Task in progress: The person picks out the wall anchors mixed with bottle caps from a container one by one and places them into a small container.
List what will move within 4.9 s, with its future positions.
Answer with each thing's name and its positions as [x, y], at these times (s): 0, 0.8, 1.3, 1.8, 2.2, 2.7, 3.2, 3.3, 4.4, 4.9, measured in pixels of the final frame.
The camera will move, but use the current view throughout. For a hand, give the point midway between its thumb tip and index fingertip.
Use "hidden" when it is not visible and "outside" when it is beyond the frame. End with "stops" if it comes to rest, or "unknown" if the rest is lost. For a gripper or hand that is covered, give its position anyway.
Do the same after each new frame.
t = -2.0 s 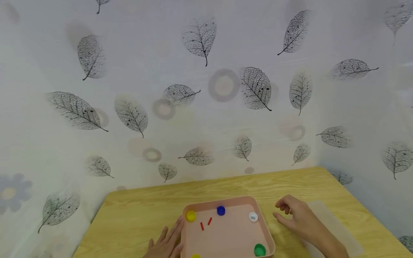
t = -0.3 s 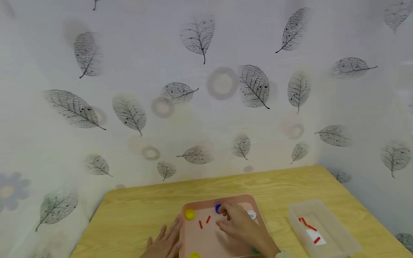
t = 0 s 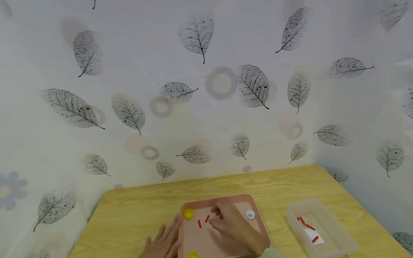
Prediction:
red wall anchor: [207, 219] [207, 218] [208, 218] [208, 217] [210, 217] [216, 221] [227, 222] [229, 222] [259, 210] [272, 205]
right hand: [211, 218] [207, 221] [206, 221] [206, 220] [210, 220] [217, 223] [227, 225] [229, 226] [258, 214] [272, 208]

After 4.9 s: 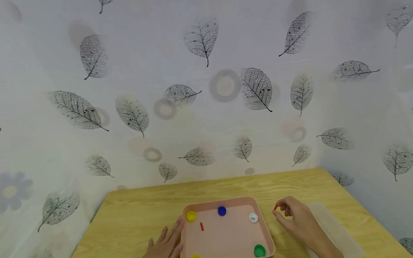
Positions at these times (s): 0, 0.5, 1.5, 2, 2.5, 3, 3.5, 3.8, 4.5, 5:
red wall anchor: [276, 208] [288, 206] [303, 208] [303, 220] stops
right hand: [275, 212] [288, 209] [301, 212] [302, 212] [298, 210] [283, 214] [264, 219] [253, 221] [226, 225] [213, 230]

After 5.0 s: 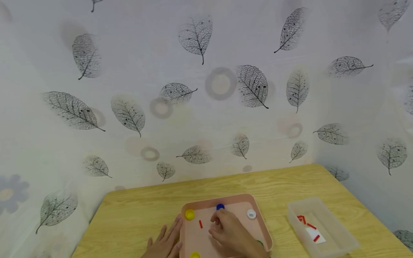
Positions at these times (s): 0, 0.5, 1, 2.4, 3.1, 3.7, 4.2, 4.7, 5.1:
red wall anchor: [201, 224] [201, 224] [201, 224] [207, 221] [223, 217] [242, 215] [260, 212] [282, 211] [298, 212]
right hand: [211, 228] [203, 230] [201, 230] [210, 223] [228, 221] [246, 222] [263, 218] [286, 219] [302, 221]

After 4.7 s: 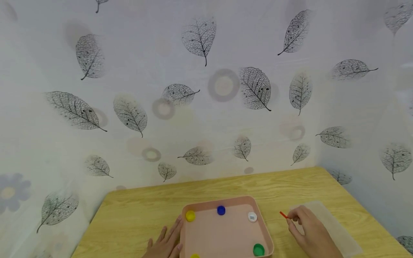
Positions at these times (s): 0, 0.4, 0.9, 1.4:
red wall anchor: [284, 215] [300, 216] [309, 220] [309, 222]
right hand: [288, 223] [304, 225] [313, 227] [313, 229]

